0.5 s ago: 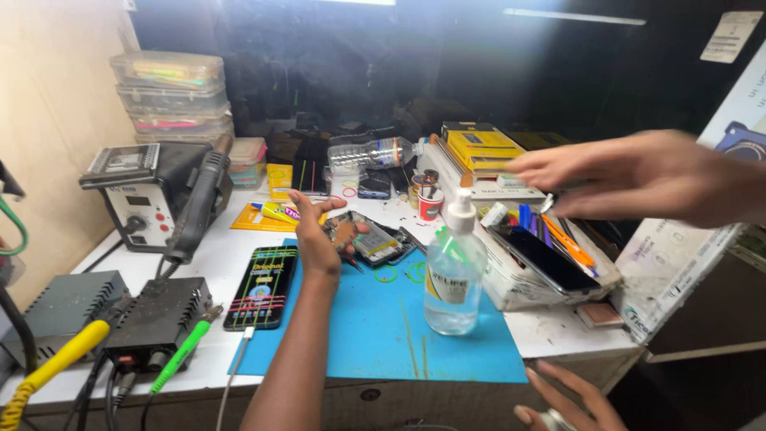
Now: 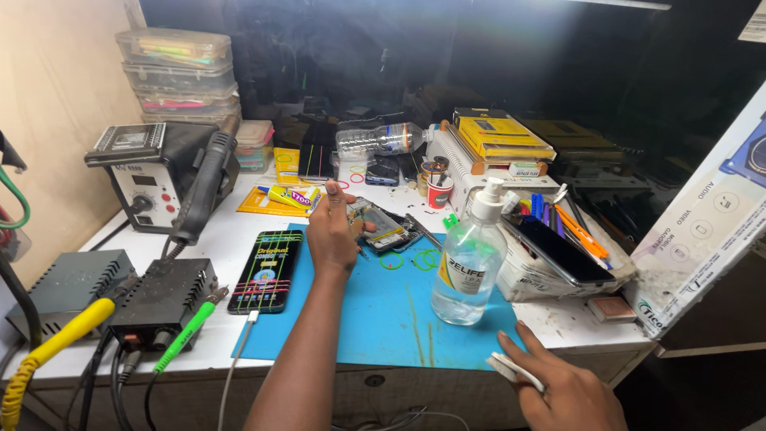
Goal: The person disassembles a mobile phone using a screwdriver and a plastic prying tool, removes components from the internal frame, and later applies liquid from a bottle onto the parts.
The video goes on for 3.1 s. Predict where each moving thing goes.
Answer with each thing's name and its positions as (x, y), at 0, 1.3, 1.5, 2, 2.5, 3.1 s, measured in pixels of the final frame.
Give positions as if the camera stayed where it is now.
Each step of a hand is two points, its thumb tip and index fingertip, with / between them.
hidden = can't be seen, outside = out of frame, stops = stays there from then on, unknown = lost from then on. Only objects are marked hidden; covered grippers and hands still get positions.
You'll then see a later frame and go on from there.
white cleaning toothbrush: (517, 372) (505, 326) (530, 331) (501, 151) (502, 131) (479, 169)
left hand: (329, 182)/(356, 204) (322, 177)/(350, 194) (321, 175)/(350, 193) (307, 174)/(343, 192) stops
right hand: (530, 388)/(501, 335) (490, 371)/(491, 306) (513, 338)/(507, 318) (481, 188)/(474, 175) (508, 128)/(489, 142) (471, 171)/(467, 178)

